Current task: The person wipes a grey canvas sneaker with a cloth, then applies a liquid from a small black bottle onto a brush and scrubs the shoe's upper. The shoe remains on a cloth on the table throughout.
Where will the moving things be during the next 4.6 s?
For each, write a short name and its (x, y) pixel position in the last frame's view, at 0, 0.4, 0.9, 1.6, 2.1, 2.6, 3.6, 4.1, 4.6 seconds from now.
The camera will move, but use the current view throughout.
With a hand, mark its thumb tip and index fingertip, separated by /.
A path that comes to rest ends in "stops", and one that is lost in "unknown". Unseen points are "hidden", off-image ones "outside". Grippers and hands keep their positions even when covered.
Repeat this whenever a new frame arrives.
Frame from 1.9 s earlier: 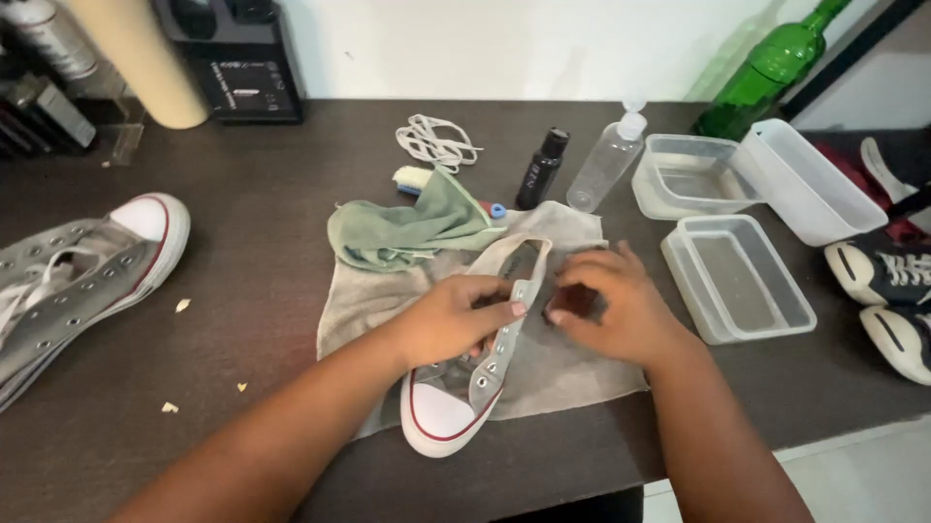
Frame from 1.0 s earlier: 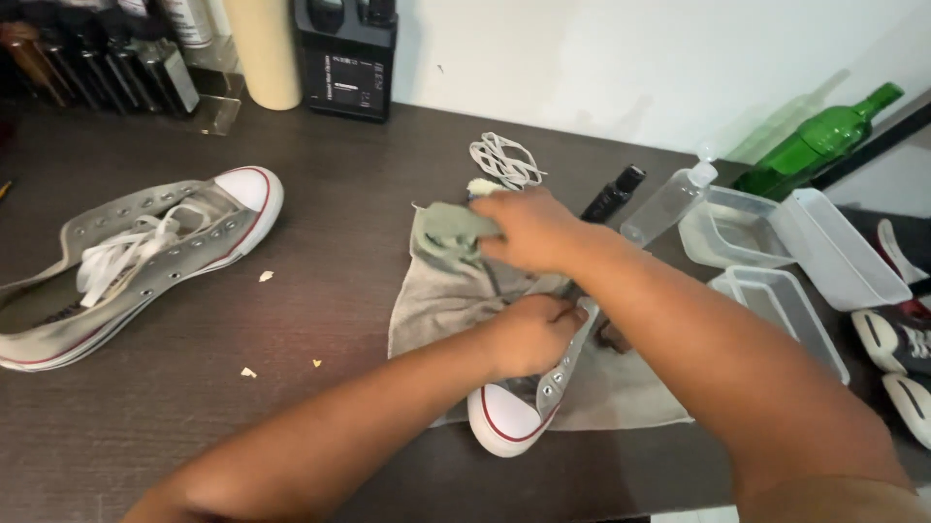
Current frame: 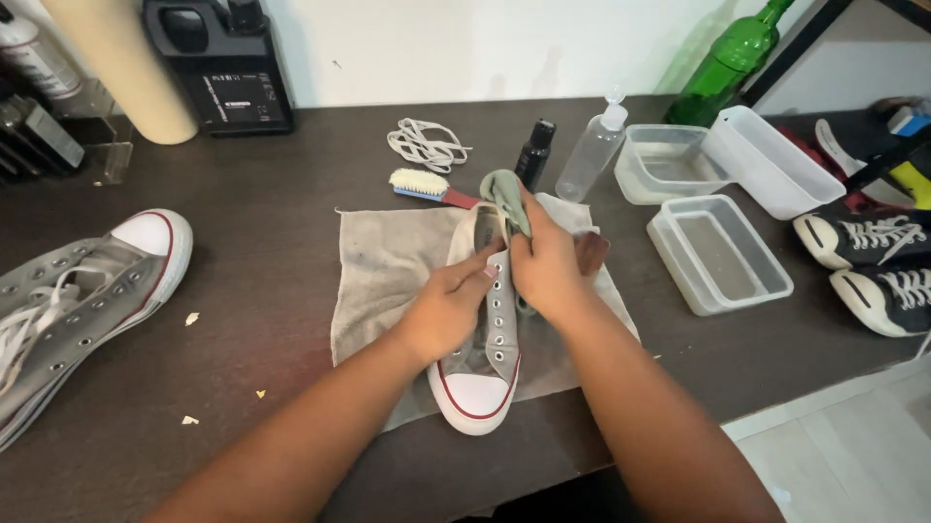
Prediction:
green wiping cloth: (508, 206) (508, 218) (512, 265) (503, 366) (557, 327) (509, 279) (550, 315) (506, 330) (548, 323)
left hand: (493, 269)/(505, 248) (498, 268)/(509, 251) (499, 263)/(512, 256) (489, 266)/(516, 272) (490, 269)/(500, 266) (493, 263)/(507, 260) (491, 262)/(511, 270) (483, 252)/(502, 266) (493, 271)/(515, 271)
right hand: (524, 241)/(518, 187) (520, 262)/(520, 211) (526, 314)/(526, 262) (549, 398)/(504, 356) (595, 310)/(599, 269) (514, 283)/(524, 234) (586, 299)/(575, 242) (529, 355)/(501, 296) (583, 309)/(568, 256)

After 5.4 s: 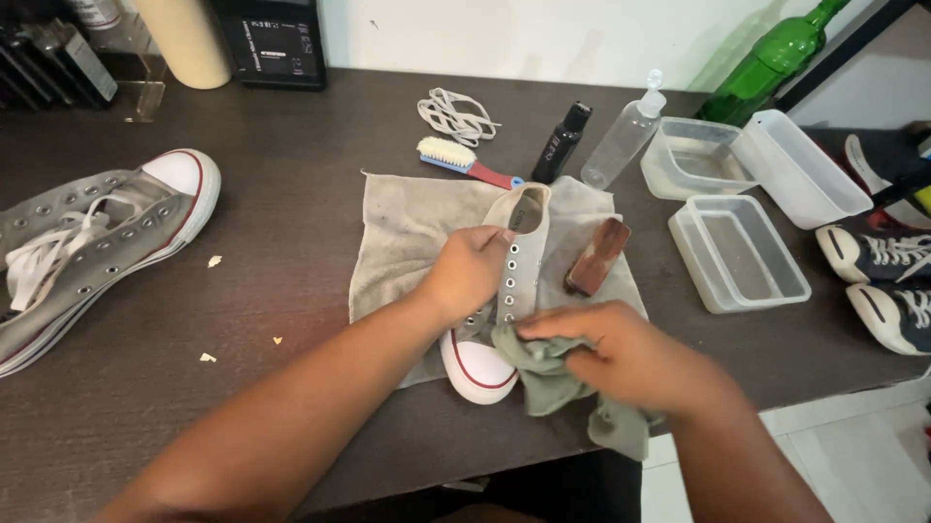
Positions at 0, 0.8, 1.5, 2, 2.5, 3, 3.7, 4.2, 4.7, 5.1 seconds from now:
grey canvas sneaker without laces: (499, 296) (490, 307) (500, 299) (510, 294) (511, 294) (511, 294) (509, 295) (511, 295) (508, 295) (519, 290)
green wiping cloth: (560, 378) (411, 137) (423, 210) stops
wooden shoe brush with dark bristles: (596, 257) (596, 257) (596, 257) (616, 260) (631, 230) (632, 299) (593, 279) stops
small black bottle: (561, 142) (561, 142) (561, 142) (561, 142) (561, 142) (561, 142) (561, 142) (565, 142) (635, 180) (638, 204)
left hand: (505, 237)/(521, 249) (503, 236)/(516, 260) (523, 245)/(531, 244) (530, 239)/(536, 237) (527, 239)/(541, 250) (530, 241)/(545, 240) (525, 240)/(539, 243) (526, 240)/(539, 241) (524, 241)/(536, 240) (535, 236)/(548, 234)
right hand: (571, 356)/(519, 332) (440, 151)/(375, 112) (600, 232)/(603, 186) (601, 301)/(591, 241) (650, 205)/(645, 200) (599, 255)/(584, 254) (574, 235)/(573, 228) (553, 141)/(572, 133) (619, 191)/(640, 139) (634, 218)/(648, 180)

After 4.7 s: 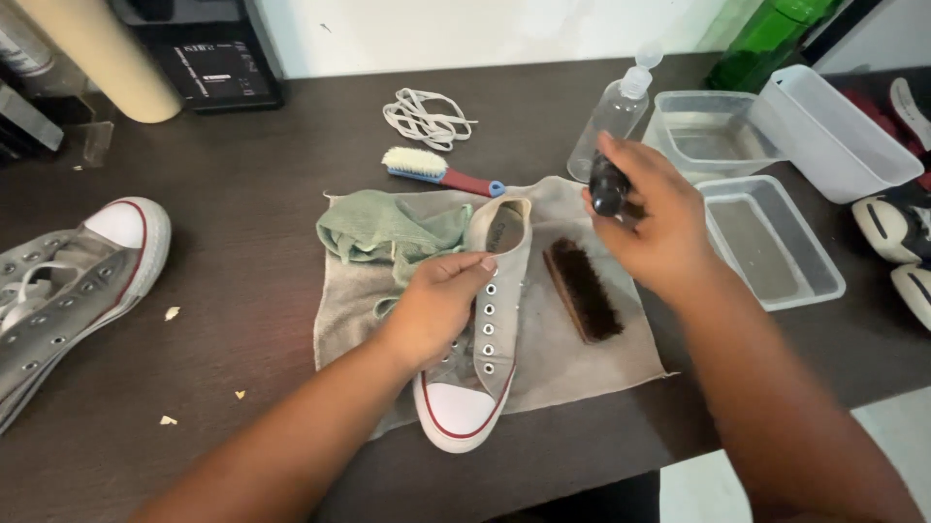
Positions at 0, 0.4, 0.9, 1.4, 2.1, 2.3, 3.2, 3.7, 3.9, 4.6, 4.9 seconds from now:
small black bottle: (610, 186) (620, 209) (628, 204) (633, 201) (636, 199) (638, 198) (638, 198) (639, 199) (641, 198) (626, 180) (554, 130)
left hand: (490, 265)/(506, 260) (501, 260)/(519, 254) (501, 262)/(519, 254) (510, 258)/(528, 251) (505, 263)/(520, 255) (505, 262)/(522, 255) (511, 258)/(526, 249) (501, 264)/(517, 255) (501, 265)/(517, 256) (493, 265)/(511, 260) (493, 264)/(517, 262)
right hand: (593, 200)/(609, 140) (618, 225)/(627, 184) (623, 218)/(625, 185) (625, 218)/(626, 191) (628, 216)/(629, 191) (629, 215)/(628, 192) (631, 215)/(628, 193) (631, 216)/(629, 193) (634, 214)/(632, 190) (614, 194)/(636, 155) (543, 137)/(559, 114)

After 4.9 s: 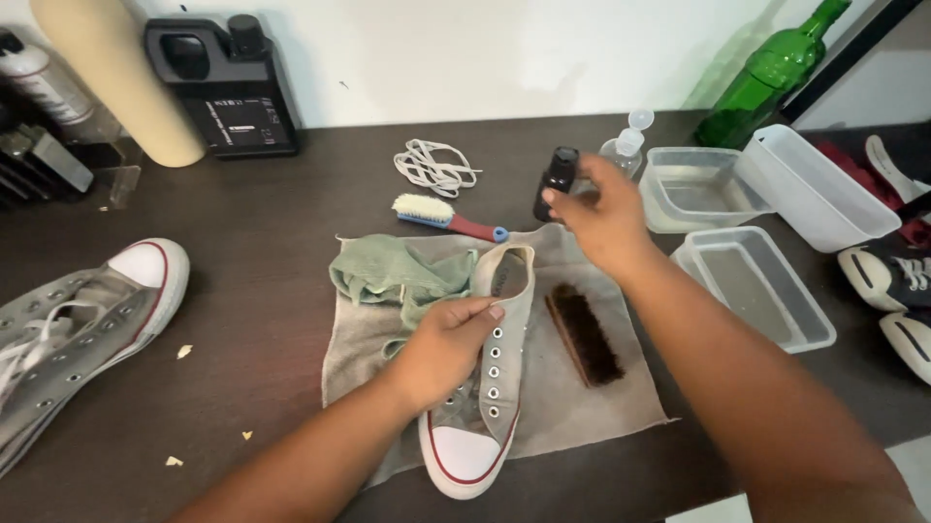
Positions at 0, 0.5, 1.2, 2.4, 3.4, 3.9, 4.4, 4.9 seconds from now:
grey canvas sneaker without laces: (484, 370) (482, 369) (484, 365) (498, 379) (498, 373) (498, 378) (501, 372) (502, 352)
wooden shoe brush with dark bristles: (583, 336) (583, 336) (580, 334) (825, 274) (737, 285) (773, 266) (809, 277) (826, 283)
small black bottle: (556, 185) (533, 185) stops
right hand: (547, 192)/(561, 171) (525, 184)/(539, 169) (566, 345)/(607, 317) (911, 293)/(855, 277) (768, 318)/(769, 288) (798, 298)/(822, 260) (821, 314)/(867, 294) (843, 314)/(892, 291)

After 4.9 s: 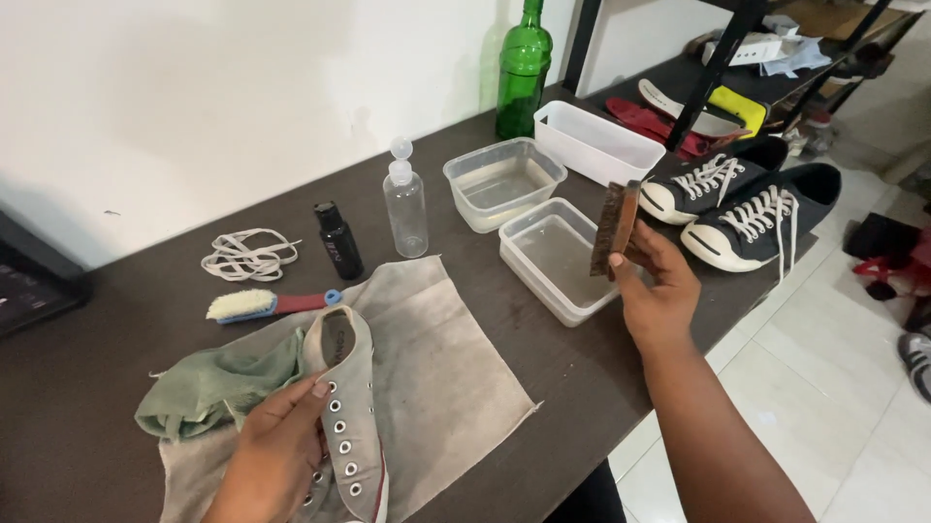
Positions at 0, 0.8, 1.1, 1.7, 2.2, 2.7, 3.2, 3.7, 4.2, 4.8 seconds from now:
left hand: (321, 385)/(342, 373) (324, 384)/(346, 396) (325, 385)/(352, 377) (325, 386)/(352, 380) (327, 384)/(354, 380) (326, 386)/(354, 372) (325, 384)/(353, 373) (325, 386)/(354, 374) (326, 385)/(353, 373) (326, 385)/(352, 387)

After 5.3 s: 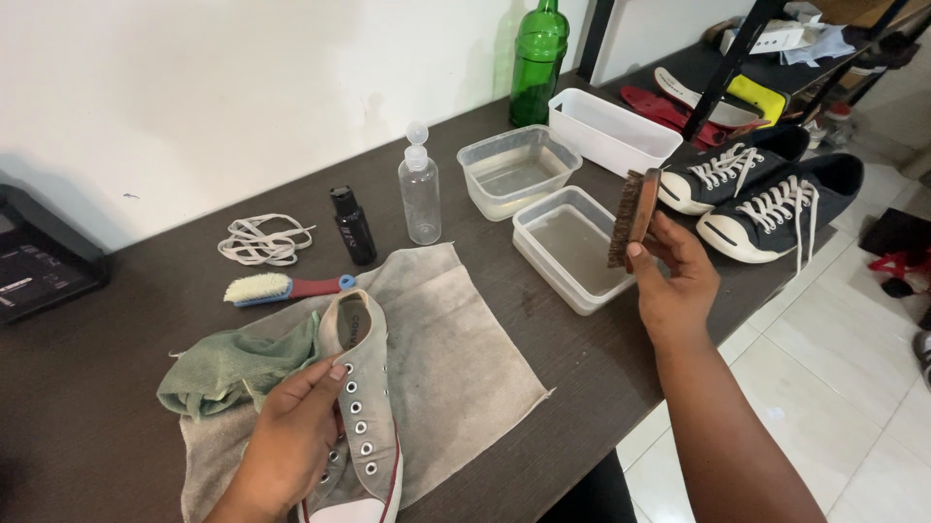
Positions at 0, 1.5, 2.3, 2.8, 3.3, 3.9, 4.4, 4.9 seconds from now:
grey canvas sneaker without laces: (355, 410) (354, 410) (355, 409) (354, 410) (354, 409) (355, 409) (351, 418) (342, 437)
wooden shoe brush with dark bristles: (634, 219) (634, 219) (634, 218) (635, 218) (636, 218) (636, 219) (640, 218) (655, 225)
left hand: (342, 368)/(367, 360) (342, 368)/(367, 359) (341, 368)/(366, 355) (341, 367)/(367, 371) (341, 368)/(369, 362) (342, 367)/(368, 367) (342, 369)/(371, 353) (338, 371)/(349, 397)
right hand: (636, 246)/(662, 217) (636, 247)/(663, 218) (638, 246)/(661, 215) (638, 246)/(662, 214) (639, 245)/(663, 215) (639, 245)/(661, 217) (640, 248)/(668, 215) (646, 248)/(689, 221)

